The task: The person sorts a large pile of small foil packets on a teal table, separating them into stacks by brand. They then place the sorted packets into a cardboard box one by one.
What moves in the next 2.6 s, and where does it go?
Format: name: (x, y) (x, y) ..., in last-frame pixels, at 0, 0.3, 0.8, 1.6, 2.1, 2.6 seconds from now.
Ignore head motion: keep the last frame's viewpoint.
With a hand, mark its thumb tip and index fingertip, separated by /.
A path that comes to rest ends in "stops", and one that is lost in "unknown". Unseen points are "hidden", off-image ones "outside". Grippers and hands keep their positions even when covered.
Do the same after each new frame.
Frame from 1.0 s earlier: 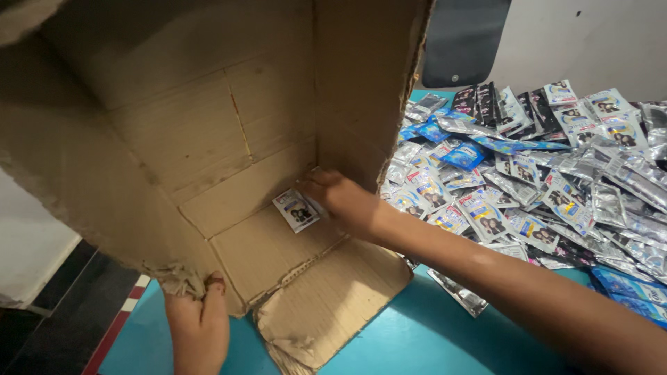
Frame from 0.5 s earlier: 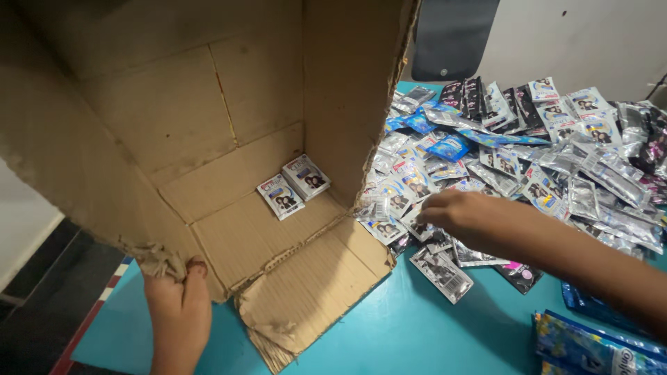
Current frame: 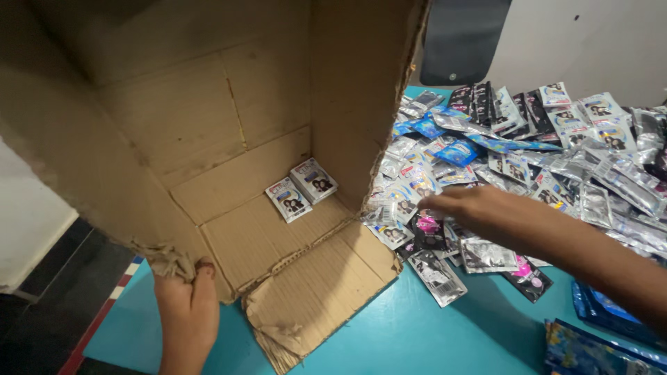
white foil shampoo packet: (427, 206) (338, 229) (283, 195) stops
right hand: (455, 226)/(414, 203) (373, 238)/(348, 226) (309, 211)/(283, 195) (323, 218)/(304, 203) (321, 241)/(299, 228) (298, 230)/(284, 216)

